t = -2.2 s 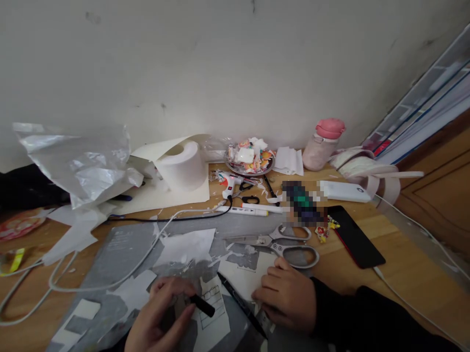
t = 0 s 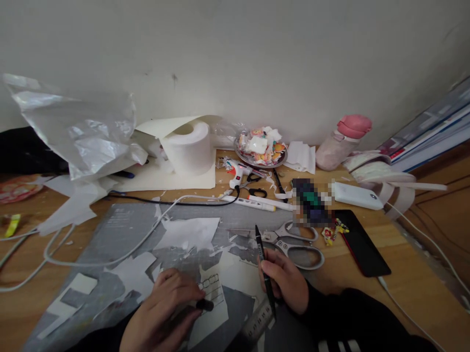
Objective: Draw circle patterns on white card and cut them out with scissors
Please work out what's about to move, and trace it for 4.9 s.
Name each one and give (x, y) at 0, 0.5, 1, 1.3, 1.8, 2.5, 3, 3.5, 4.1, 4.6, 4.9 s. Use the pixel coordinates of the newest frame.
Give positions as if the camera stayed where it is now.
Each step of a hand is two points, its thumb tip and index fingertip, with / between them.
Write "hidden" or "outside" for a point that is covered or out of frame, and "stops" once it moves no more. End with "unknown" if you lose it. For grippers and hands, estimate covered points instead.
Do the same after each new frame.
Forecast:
black marker pen: (266, 271) (268, 273) (266, 289) (265, 288) (266, 285) (266, 287) (265, 286) (265, 285) (266, 286) (260, 297) (251, 300)
black pen cap: (205, 305) (202, 306) (202, 314) (200, 318) (199, 312) (186, 310) (188, 318) (191, 316) stops
left hand: (196, 306)/(205, 299) (196, 307)/(205, 297) (196, 313)/(200, 316) (193, 316)/(203, 308) (185, 308)/(202, 304) (183, 309)/(193, 312) (184, 310)/(193, 314) (185, 307)/(196, 308) (184, 304)/(197, 306) stops
right hand: (257, 259)/(260, 269) (258, 267)/(265, 271) (253, 294)/(237, 288) (253, 290)/(237, 289) (252, 290)/(238, 289) (251, 291)/(238, 290) (250, 290)/(238, 291) (251, 290)/(238, 292) (251, 290)/(238, 291) (246, 300)/(234, 297) (244, 306)/(228, 299)

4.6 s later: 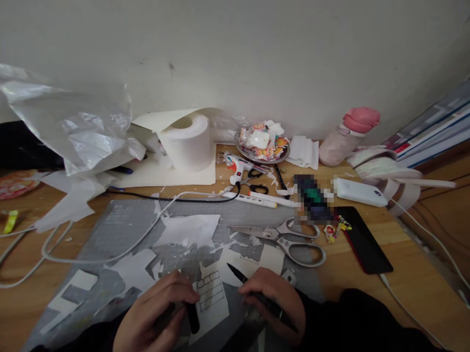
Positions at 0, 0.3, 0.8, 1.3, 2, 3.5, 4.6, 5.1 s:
black marker pen: (261, 297) (253, 300) (246, 290) stops
right hand: (247, 299)/(235, 296) (245, 305)/(229, 298) (250, 287)/(232, 276) (331, 210)/(318, 203) (335, 209)/(320, 202) (327, 211)/(310, 190) (337, 214)/(321, 207) (334, 217)/(316, 214)

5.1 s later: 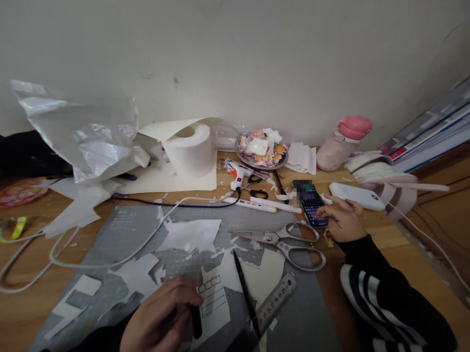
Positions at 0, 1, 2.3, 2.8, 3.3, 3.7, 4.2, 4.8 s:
black marker pen: (247, 292) (247, 292) (247, 292) (247, 292) (245, 294) (244, 281) (245, 280) (219, 291)
black pen cap: (196, 322) (195, 324) (196, 323) (196, 324) (199, 316) (196, 312) (189, 308) hidden
left hand: (183, 306)/(202, 310) (187, 305)/(202, 310) (186, 304)/(201, 310) (187, 304)/(202, 309) (185, 305)/(204, 307) (185, 306)/(187, 318) (179, 309)/(188, 309) (211, 335)/outside

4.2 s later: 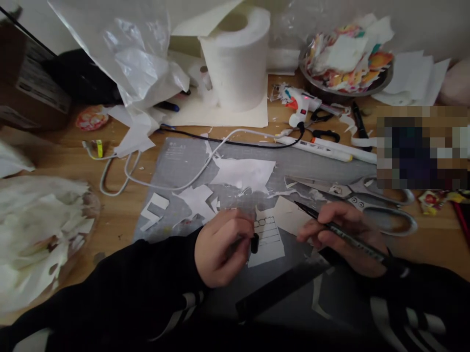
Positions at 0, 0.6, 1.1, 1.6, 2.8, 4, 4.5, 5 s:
black marker pen: (349, 238) (295, 237) (289, 237) (283, 233) (285, 195) (282, 235) (283, 237) (285, 239)
left hand: (243, 241)/(254, 244) (274, 270)/(266, 291) (271, 261)/(267, 283) (270, 260)/(264, 284) (267, 264)/(259, 292) (262, 256)/(256, 287) (264, 256)/(256, 287) (262, 260)/(256, 288)
right hand: (315, 231)/(316, 223) (270, 231)/(268, 229) (264, 231)/(272, 239) (264, 230)/(273, 237) (301, 212)/(291, 211) (272, 226)/(274, 241) (273, 230)/(274, 243) (272, 233)/(272, 243)

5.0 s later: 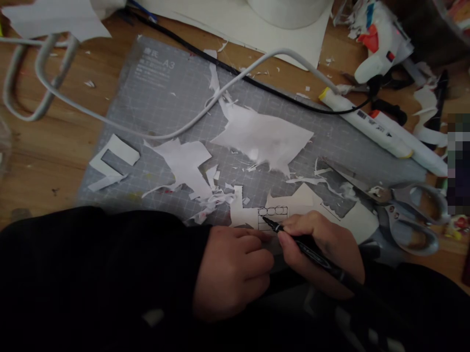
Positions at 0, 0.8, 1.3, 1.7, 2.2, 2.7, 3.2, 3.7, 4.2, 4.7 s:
right hand: (283, 229)/(281, 241) (282, 230)/(281, 241) (282, 232)/(283, 244) (282, 234)/(282, 246) (284, 236)/(283, 247) (288, 226)/(286, 242) (286, 227)/(287, 241) (293, 225)/(292, 238) (291, 230)/(293, 241) (289, 233)/(293, 243)

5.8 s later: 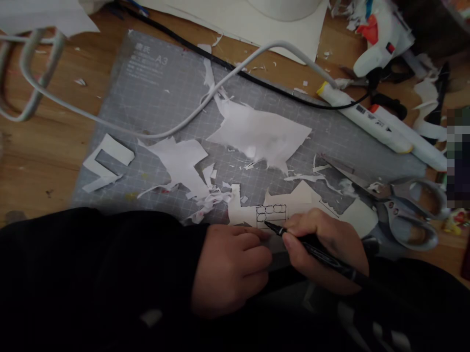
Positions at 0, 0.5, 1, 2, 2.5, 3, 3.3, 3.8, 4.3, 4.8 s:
black marker pen: (326, 260) (331, 252) (328, 253) (329, 254) (330, 256) (338, 248) (332, 251) (336, 249) (338, 251) (337, 254)
right hand: (289, 231)/(290, 241) (291, 223)/(299, 233) (292, 224)/(298, 235) (290, 227)/(297, 239) (293, 228)/(298, 238) (298, 224)/(309, 237) (294, 224)/(299, 236) (294, 224)/(302, 236) (299, 223)/(309, 236) (297, 225)/(310, 240)

